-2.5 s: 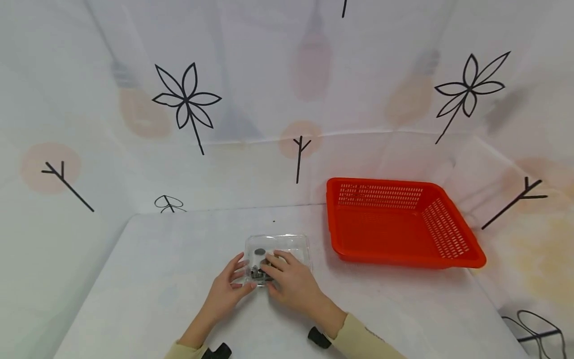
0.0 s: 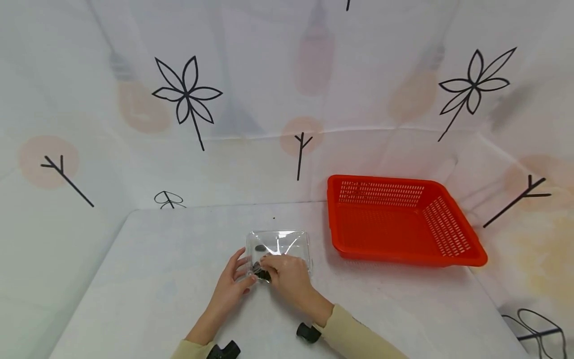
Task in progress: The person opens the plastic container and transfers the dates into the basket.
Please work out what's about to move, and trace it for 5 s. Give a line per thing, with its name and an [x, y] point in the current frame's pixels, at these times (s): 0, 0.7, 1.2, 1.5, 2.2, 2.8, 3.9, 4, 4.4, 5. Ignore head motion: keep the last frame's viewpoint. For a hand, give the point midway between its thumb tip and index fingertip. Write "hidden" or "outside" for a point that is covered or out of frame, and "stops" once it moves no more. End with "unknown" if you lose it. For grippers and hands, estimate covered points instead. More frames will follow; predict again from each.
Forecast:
right hand: [270, 265] [272, 264] [295, 265] [300, 267] [308, 259] [309, 254] [311, 260] [310, 259] [297, 248] [281, 243]

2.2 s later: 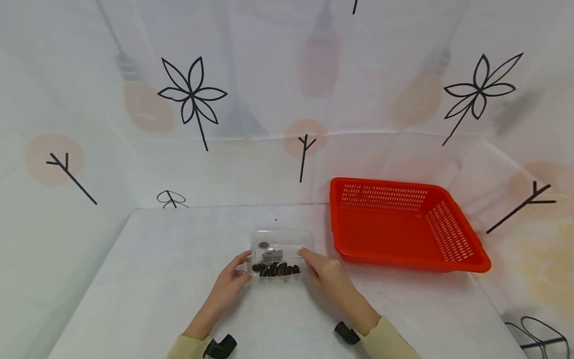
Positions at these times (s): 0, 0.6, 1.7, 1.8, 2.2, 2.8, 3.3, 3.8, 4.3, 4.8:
right hand: [310, 261] [311, 256] [313, 262] [311, 261] [298, 250] [283, 245] [285, 253] [286, 261] [288, 262] [288, 257]

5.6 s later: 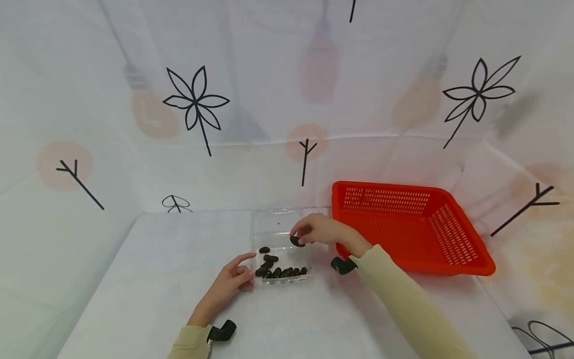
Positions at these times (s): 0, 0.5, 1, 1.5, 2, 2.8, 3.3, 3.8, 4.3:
dark brown date: [297, 241] [317, 221] [350, 211] [363, 214] [350, 231] stops
right hand: [303, 241] [325, 220] [359, 210] [372, 212] [374, 210] [344, 203] [311, 222] [294, 240] [288, 254]

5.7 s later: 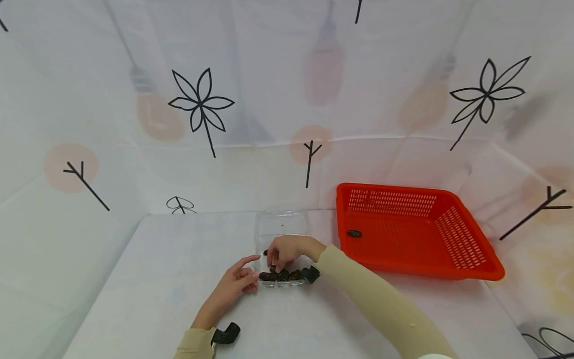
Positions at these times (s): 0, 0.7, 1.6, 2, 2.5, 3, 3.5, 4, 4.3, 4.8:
dark brown date: [274, 267] [276, 264] [305, 230] [326, 217] [354, 213] [381, 216] [389, 221] [372, 228] stops
right hand: [281, 271] [283, 267] [308, 230] [330, 217] [359, 211] [386, 214] [394, 217] [395, 217] [392, 213] [368, 205]

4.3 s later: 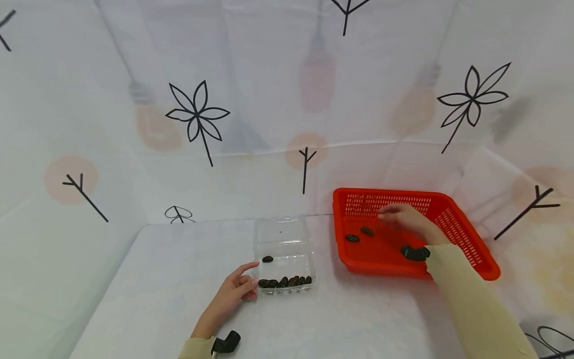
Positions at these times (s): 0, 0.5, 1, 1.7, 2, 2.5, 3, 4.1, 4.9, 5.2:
dark brown date: [283, 282] [283, 282] [283, 282] [283, 282] [283, 282] [283, 282] [283, 282] [287, 271] [324, 244] [345, 235]
right hand: [388, 216] [364, 208] [333, 215] [293, 243] [292, 254] [291, 273] [289, 283] [296, 268] [334, 243] [355, 235]

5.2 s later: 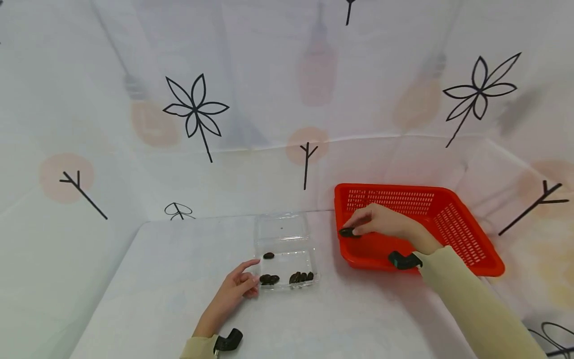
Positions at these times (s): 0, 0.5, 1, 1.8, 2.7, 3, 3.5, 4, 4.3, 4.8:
dark brown date: [347, 232] [380, 222] [392, 243] stops
right hand: [357, 232] [393, 221] [402, 224] [370, 222] [318, 256] [306, 265] [311, 276] [304, 281] [314, 285] [314, 293]

